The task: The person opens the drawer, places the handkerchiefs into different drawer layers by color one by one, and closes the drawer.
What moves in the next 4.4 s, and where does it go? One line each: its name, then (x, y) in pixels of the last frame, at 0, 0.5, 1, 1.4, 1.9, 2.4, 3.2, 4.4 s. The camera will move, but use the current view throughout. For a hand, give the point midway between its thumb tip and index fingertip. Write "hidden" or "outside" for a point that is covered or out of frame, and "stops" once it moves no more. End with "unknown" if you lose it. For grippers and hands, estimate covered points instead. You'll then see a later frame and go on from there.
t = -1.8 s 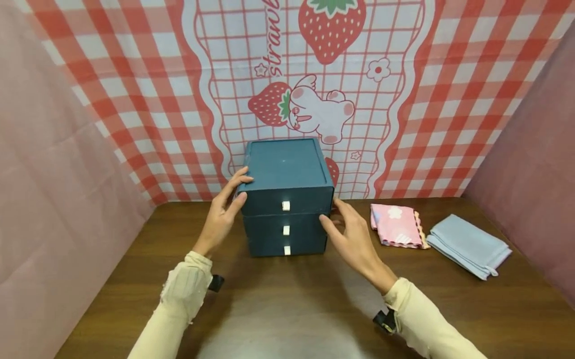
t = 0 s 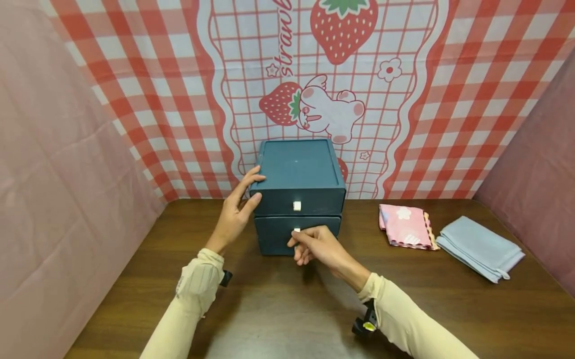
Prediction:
teal middle drawer with white tab: (296, 225) (297, 228) (298, 232) (298, 234) (299, 239) (299, 244) (301, 254) (301, 267)
right hand: (296, 238) (297, 242) (297, 249) (298, 252) (298, 261) (299, 272) (301, 295) (302, 323)

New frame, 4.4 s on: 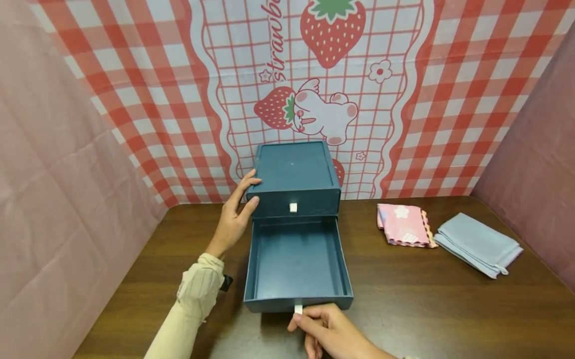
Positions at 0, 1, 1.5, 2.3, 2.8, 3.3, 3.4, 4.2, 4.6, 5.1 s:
pink patterned handkerchief: (405, 225) (405, 225) (405, 225) (403, 226) (402, 228) (398, 230) (398, 230) (394, 232) (395, 223) (393, 221)
left hand: (264, 190) (266, 191) (262, 244) (301, 333) (308, 324) stops
right hand: (299, 322) (407, 277) (426, 242) (410, 206) (414, 214) (414, 222) (414, 220) (410, 211) (410, 204) (412, 202)

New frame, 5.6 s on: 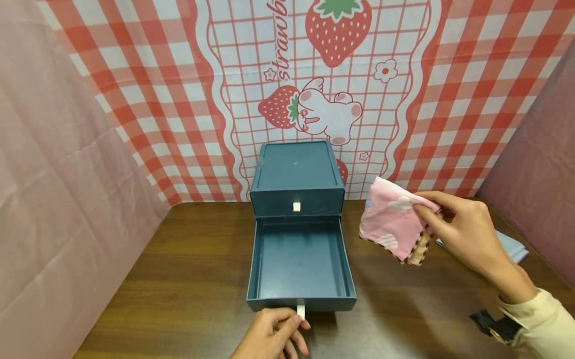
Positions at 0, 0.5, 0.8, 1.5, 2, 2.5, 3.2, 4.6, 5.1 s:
teal middle drawer with white tab: (300, 266) (301, 267) (300, 267) (300, 285) (299, 280) (300, 275) (300, 272) (299, 268) (299, 266)
pink patterned handkerchief: (395, 220) (381, 220) (351, 227) (302, 254) (292, 266) (299, 261) (306, 264) (311, 260) (311, 260)
right hand: (418, 203) (409, 205) (378, 212) (324, 233) (313, 243) (314, 237) (316, 238) (347, 247) (379, 260)

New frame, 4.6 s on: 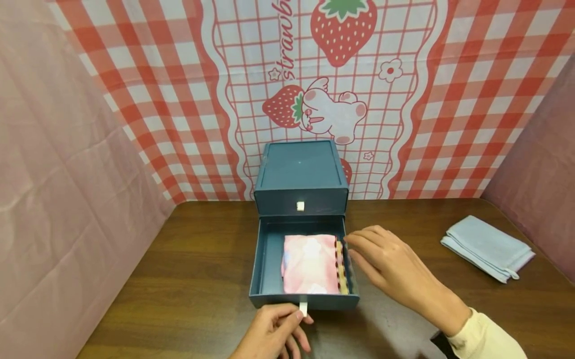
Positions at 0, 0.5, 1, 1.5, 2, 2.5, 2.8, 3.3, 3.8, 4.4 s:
teal middle drawer with white tab: (303, 267) (303, 264) (301, 259) (301, 252) (302, 242) (302, 229) stops
left hand: (313, 318) (313, 310) (312, 295) (310, 277) (311, 255) (309, 236) (310, 233) (311, 242) (283, 217) (283, 235)
right hand: (351, 247) (382, 260) (394, 268) (397, 270) (389, 272) (382, 271) (388, 272) (413, 264) (467, 247) (498, 247)

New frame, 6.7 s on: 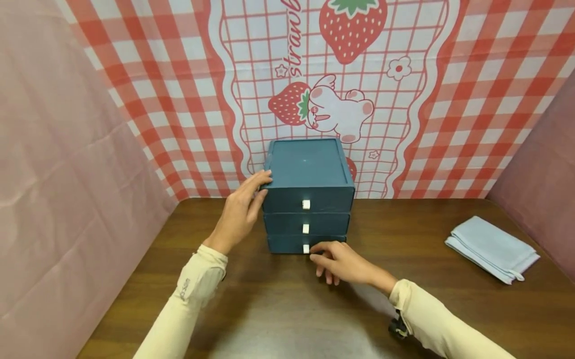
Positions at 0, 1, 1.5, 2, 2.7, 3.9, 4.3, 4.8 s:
teal bottom drawer with white tab: (305, 244) (305, 249) (307, 253) (308, 258) (308, 264) (308, 285) stops
right hand: (315, 253) (312, 265) (313, 273) (314, 282) (316, 294) (313, 343) (309, 352) (355, 328)

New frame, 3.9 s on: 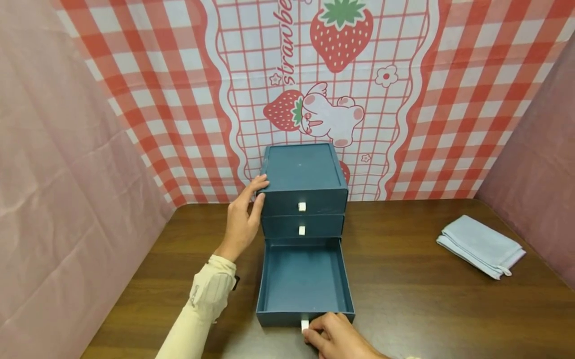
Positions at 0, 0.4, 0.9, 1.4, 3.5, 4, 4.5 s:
light blue handkerchief: (481, 246) (481, 246) (481, 246) (481, 246) hidden hidden (493, 257)
right hand: (310, 340) (306, 348) (349, 322) (384, 277) unknown

